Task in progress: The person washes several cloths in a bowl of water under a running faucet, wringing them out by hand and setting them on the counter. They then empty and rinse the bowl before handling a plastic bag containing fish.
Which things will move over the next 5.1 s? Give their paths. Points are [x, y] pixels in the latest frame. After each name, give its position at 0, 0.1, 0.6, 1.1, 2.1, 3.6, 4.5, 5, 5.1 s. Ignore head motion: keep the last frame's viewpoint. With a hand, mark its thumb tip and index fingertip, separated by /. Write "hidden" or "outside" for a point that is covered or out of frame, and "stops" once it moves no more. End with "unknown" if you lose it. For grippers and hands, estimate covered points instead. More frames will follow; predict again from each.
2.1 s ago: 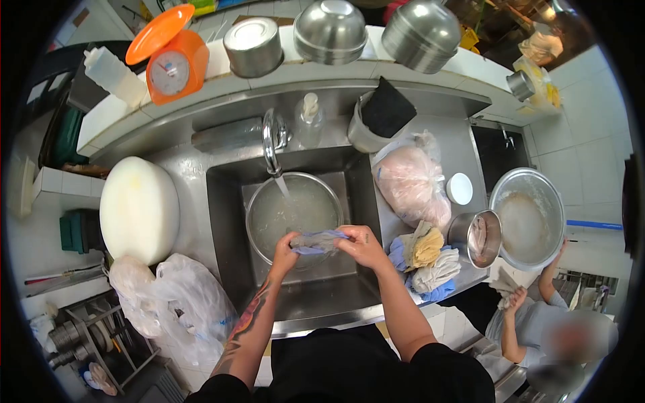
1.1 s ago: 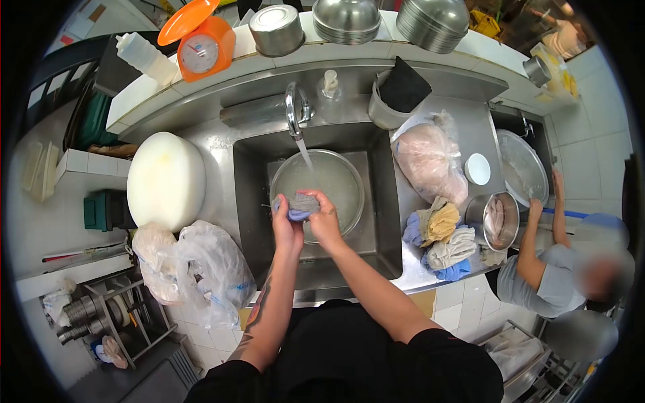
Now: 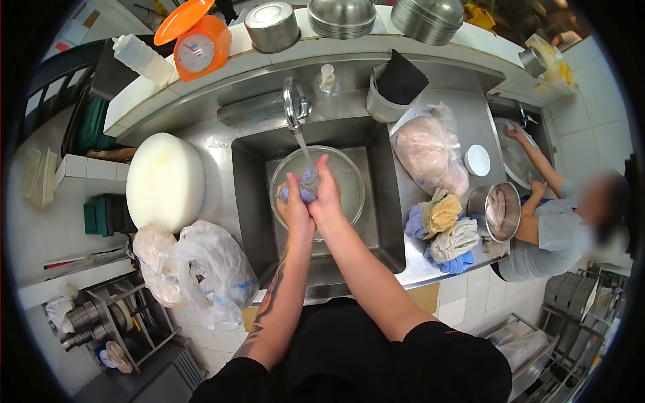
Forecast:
blue-gray cloth: [304, 186] [306, 182] hidden hidden [419, 225] [442, 230] stops
large stainless steel bowl: [321, 191] [321, 191] [321, 191] [321, 191] [321, 191] [295, 222] [346, 212] [336, 211] [333, 209]
left hand: [292, 172]/[297, 174] [284, 170]/[296, 171] [317, 177]/[322, 176] [328, 227]/[332, 228] [305, 132]/[303, 122] [291, 218]/[287, 212] [261, 343]/[261, 340] [285, 368]/[288, 367] [280, 363]/[283, 363]
right hand: [324, 155]/[315, 157] [320, 151]/[315, 158] [285, 216]/[292, 216] [297, 253]/[298, 248] [412, 241]/[414, 238] [314, 240]/[317, 236] [384, 211]/[384, 218] [381, 202]/[376, 209] [377, 202]/[371, 208]

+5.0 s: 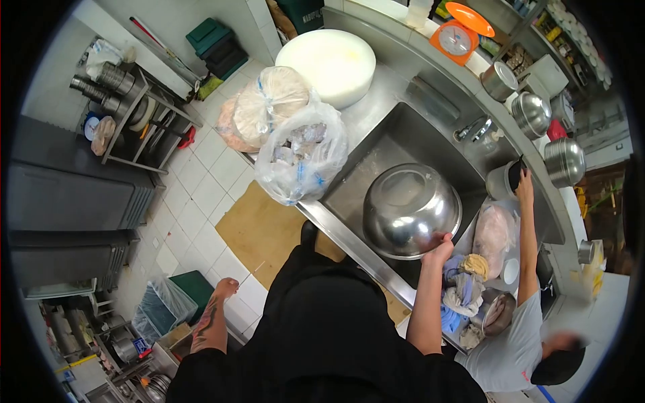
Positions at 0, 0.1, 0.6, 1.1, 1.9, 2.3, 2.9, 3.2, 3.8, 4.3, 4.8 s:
large stainless steel bowl: [411, 211] [410, 208] [406, 208] [402, 209] [397, 197] [387, 195] [401, 193] [395, 190] [385, 193] stops
left hand: [236, 280]/[237, 283] [239, 272]/[240, 275] [230, 218]/[234, 220] [229, 208]/[234, 211] [239, 222]/[241, 225] [239, 230]/[241, 233] [239, 263]/[240, 265] [242, 276]/[243, 277] [235, 233]/[237, 236] [218, 233]/[216, 232] [237, 188]/[238, 179]
right hand: [449, 232]/[444, 232] [447, 229]/[442, 228] [442, 231]/[432, 231] [440, 235]/[430, 229] [430, 204]/[420, 208] [387, 204]/[391, 208] [378, 222]/[380, 221] [379, 228]/[380, 226] [372, 231]/[373, 230] [364, 217]/[364, 214] [343, 175]/[343, 170]

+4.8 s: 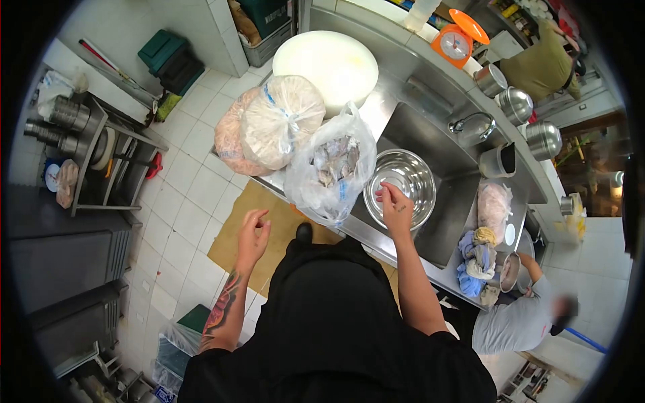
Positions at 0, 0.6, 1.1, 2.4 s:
left hand: [268, 220]/[266, 210] [322, 222]/[323, 197] [326, 232]/[324, 209] [328, 248]/[340, 225]
right hand: [385, 187]/[381, 181] [394, 210]/[390, 207] [396, 209]/[391, 205] [360, 208]/[360, 197]

